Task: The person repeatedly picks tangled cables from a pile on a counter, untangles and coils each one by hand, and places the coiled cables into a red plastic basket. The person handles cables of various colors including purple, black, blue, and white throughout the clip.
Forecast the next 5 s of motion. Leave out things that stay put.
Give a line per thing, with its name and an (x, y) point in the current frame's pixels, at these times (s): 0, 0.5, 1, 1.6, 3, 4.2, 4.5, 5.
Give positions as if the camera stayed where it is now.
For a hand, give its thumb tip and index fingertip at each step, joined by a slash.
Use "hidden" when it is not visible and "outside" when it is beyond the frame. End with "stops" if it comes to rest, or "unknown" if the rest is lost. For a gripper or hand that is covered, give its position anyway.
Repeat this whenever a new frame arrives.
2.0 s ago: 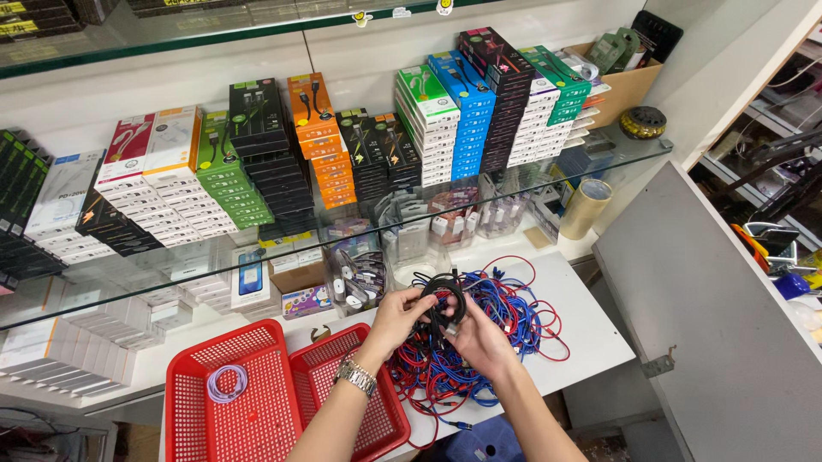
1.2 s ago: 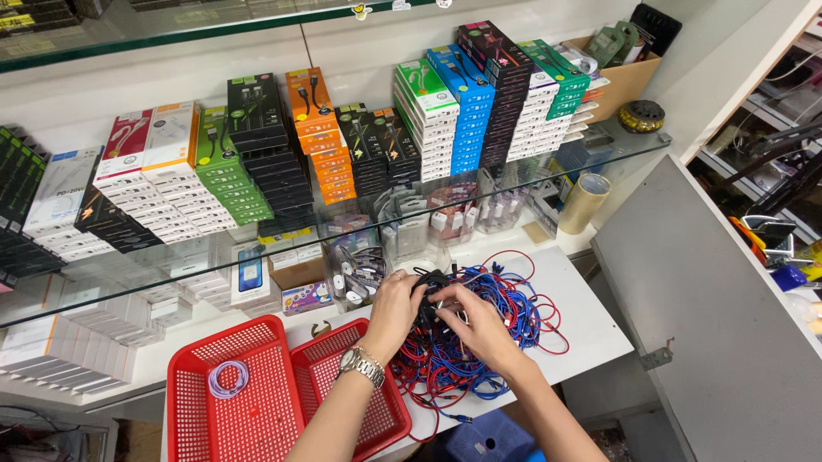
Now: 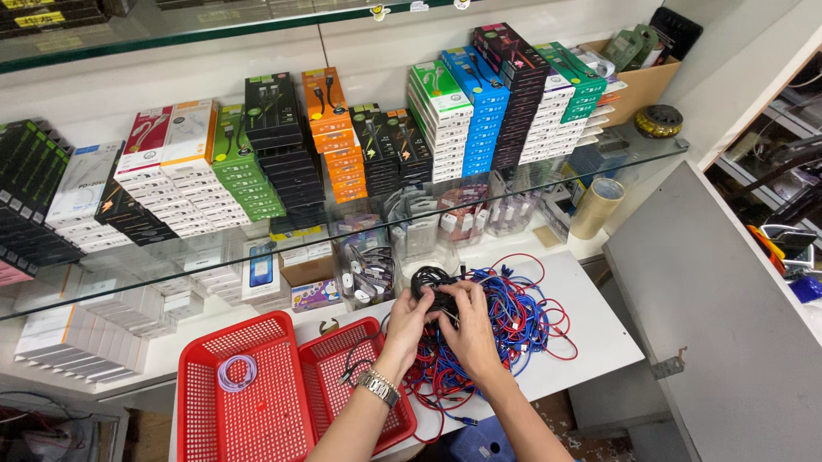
black coiled cable: (434, 289) (445, 300) (414, 304) (302, 370) hidden (240, 444) stops
left hand: (430, 292)/(431, 289) (431, 301)/(434, 296) (393, 305)/(394, 294) (272, 378)/(275, 365) (226, 416)/(225, 409) (417, 282)/(418, 278) (457, 280)/(456, 271) (451, 315)/(449, 291)
right hand: (442, 318)/(445, 290) (456, 294)/(452, 286) (426, 302)/(423, 292) (313, 364)/(310, 354) (239, 406)/(235, 398) (424, 287)/(423, 278) (456, 295)/(459, 282) (481, 311)/(483, 294)

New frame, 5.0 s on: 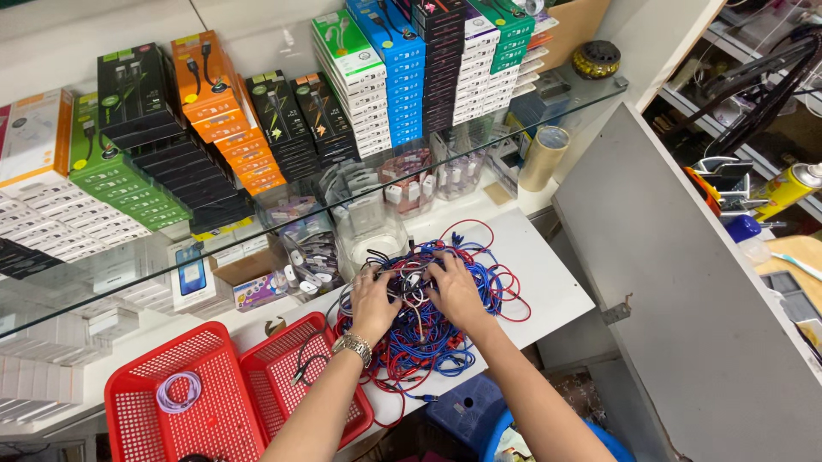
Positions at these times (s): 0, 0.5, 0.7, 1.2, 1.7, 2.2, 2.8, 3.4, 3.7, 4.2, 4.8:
small red plastic basket: (302, 382) (302, 382) (302, 382) (302, 382) (305, 395) (301, 364) (287, 357) stops
pile of tangled cables: (424, 308) (420, 312) (411, 313) (399, 321) (386, 326) (386, 326) (386, 326) (403, 322) (413, 317) (424, 315) (421, 318)
left hand: (398, 301)/(393, 276) (392, 277)/(389, 270) (384, 271)/(385, 261) (339, 305)/(341, 297) (284, 346)/(265, 335) (252, 385)/(231, 364) (329, 309)/(323, 289) (390, 291)/(399, 289) (380, 295)/(380, 286) (407, 305)/(392, 306) (348, 263)/(369, 258)
right hand: (427, 294)/(428, 276) (412, 305)/(403, 266) (391, 284)/(393, 267) (429, 285)/(424, 268) (344, 360)/(362, 363) (335, 351)/(350, 345) (388, 294)/(394, 281) (446, 238)/(451, 237) (451, 270)/(454, 262) (421, 291)/(406, 267) (380, 300)/(382, 295)

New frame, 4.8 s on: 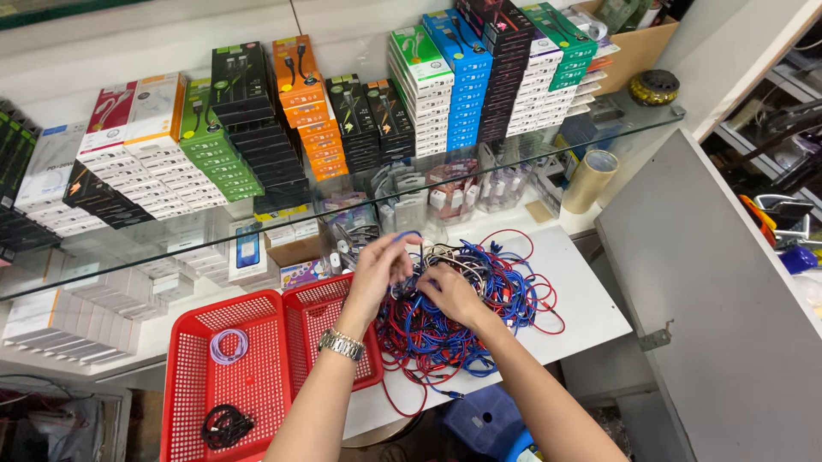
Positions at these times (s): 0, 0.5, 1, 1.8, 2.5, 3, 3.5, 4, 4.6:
blue cable: (406, 244) (447, 249) (436, 265) (448, 242) (469, 245) (429, 241) (545, 218) (443, 277) (448, 252)
pile of tangled cables: (456, 308) (441, 317) (454, 309) stops
left hand: (399, 242)/(417, 242) (435, 286)/(435, 283) (422, 262)/(434, 265) (384, 246)/(398, 254) (382, 256)/(393, 264) (383, 247)/(392, 255) (411, 271)/(413, 278) (425, 263)/(428, 267) (436, 260)/(439, 266)
right hand: (420, 286)/(422, 282) (456, 221)/(441, 212) (456, 269)/(445, 259) (493, 227)/(484, 235) (535, 235)/(537, 233) (480, 256)/(474, 268) (591, 204)/(595, 204) (449, 270)/(445, 280) (452, 263)/(448, 262)

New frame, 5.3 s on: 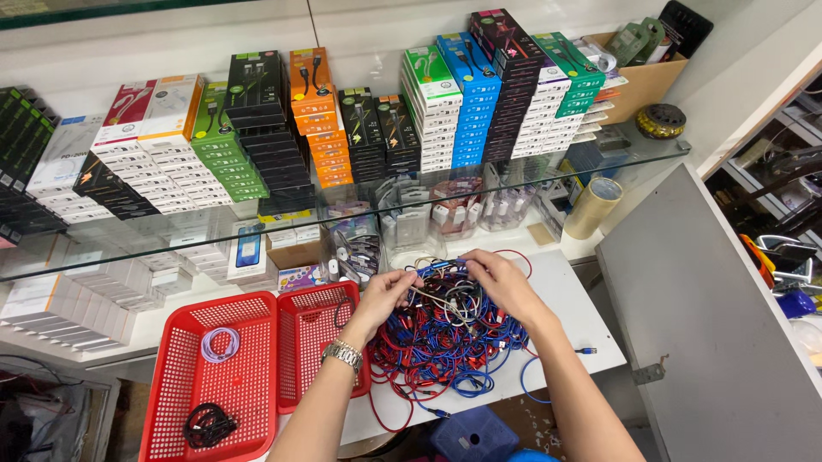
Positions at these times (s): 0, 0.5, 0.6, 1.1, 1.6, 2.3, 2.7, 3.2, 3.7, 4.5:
blue cable: (450, 266) (431, 260) (429, 253) (466, 258) (401, 251) (409, 254) (385, 262) (417, 298) (378, 245) (370, 281)
left hand: (413, 273)/(421, 284) (425, 240)/(442, 244) (425, 231)/(440, 233) (444, 277)/(452, 303) (417, 253)/(416, 252) (391, 236)/(401, 233) (407, 271)/(400, 269) (405, 278)/(411, 301) (394, 256)/(392, 245) (357, 254)/(368, 273)
right hand: (469, 266)/(464, 262) (438, 279)/(442, 281) (421, 298)/(423, 303) (501, 243)/(501, 239) (440, 303)/(442, 307) (434, 297)/(430, 295) (461, 294)/(463, 307) (492, 234)/(499, 244) (428, 321)/(430, 331) (501, 266)/(491, 251)

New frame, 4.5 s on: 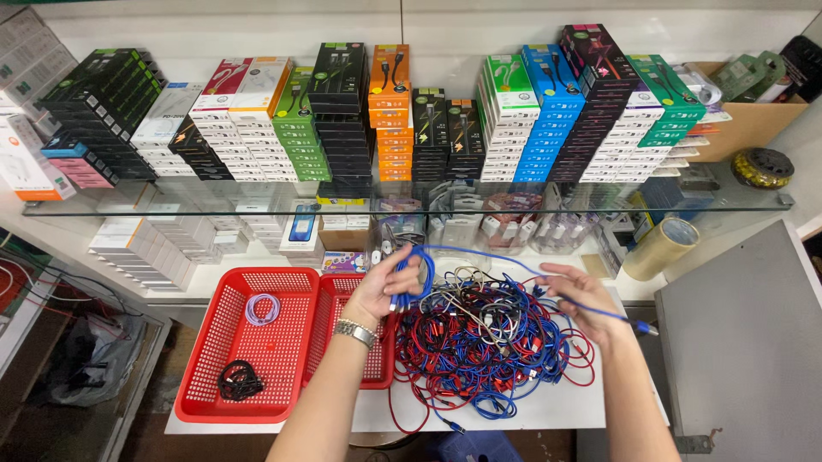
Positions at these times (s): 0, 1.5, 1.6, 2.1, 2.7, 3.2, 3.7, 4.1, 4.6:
blue cable: (415, 275) (451, 291) (451, 299) (460, 310) (456, 301) (401, 302) (299, 325) (283, 320) (302, 320)
left hand: (408, 247)/(415, 267) (459, 289)/(457, 302) (462, 297)/(461, 307) (462, 301)/(470, 305) (462, 296)/(454, 290) (389, 305)/(383, 292) (287, 332)/(281, 329) (273, 325)/(269, 324) (294, 321)/(289, 324)
right hand: (551, 287)/(543, 269) (461, 303)/(466, 292) (464, 313)/(461, 286) (482, 307)/(464, 300) (464, 311)/(463, 304) (411, 303)/(410, 292) (309, 319)/(310, 313) (288, 312)/(287, 301) (305, 296)/(304, 295)

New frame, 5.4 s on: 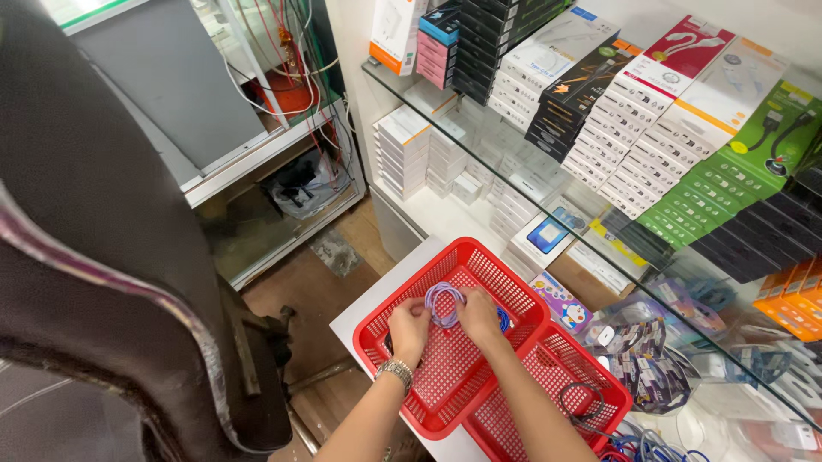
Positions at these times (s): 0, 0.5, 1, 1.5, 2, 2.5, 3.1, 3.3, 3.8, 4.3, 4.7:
purple coiled cable: (443, 304) (403, 332) (402, 339) (401, 346) stops
pile of tangled cables: (649, 450) (649, 450) (649, 450) (649, 450) (649, 450) (649, 450) outside outside outside outside outside
left hand: (427, 311)/(422, 303) (399, 350)/(399, 344) (415, 340)/(405, 332) (462, 349)/(462, 342) (559, 408)/(558, 398) outside outside outside outside outside outside
right hand: (458, 300)/(460, 292) (418, 329)/(420, 320) (421, 324)/(433, 307) (474, 338)/(482, 321) (561, 402)/(567, 381) outside outside outside outside outside outside

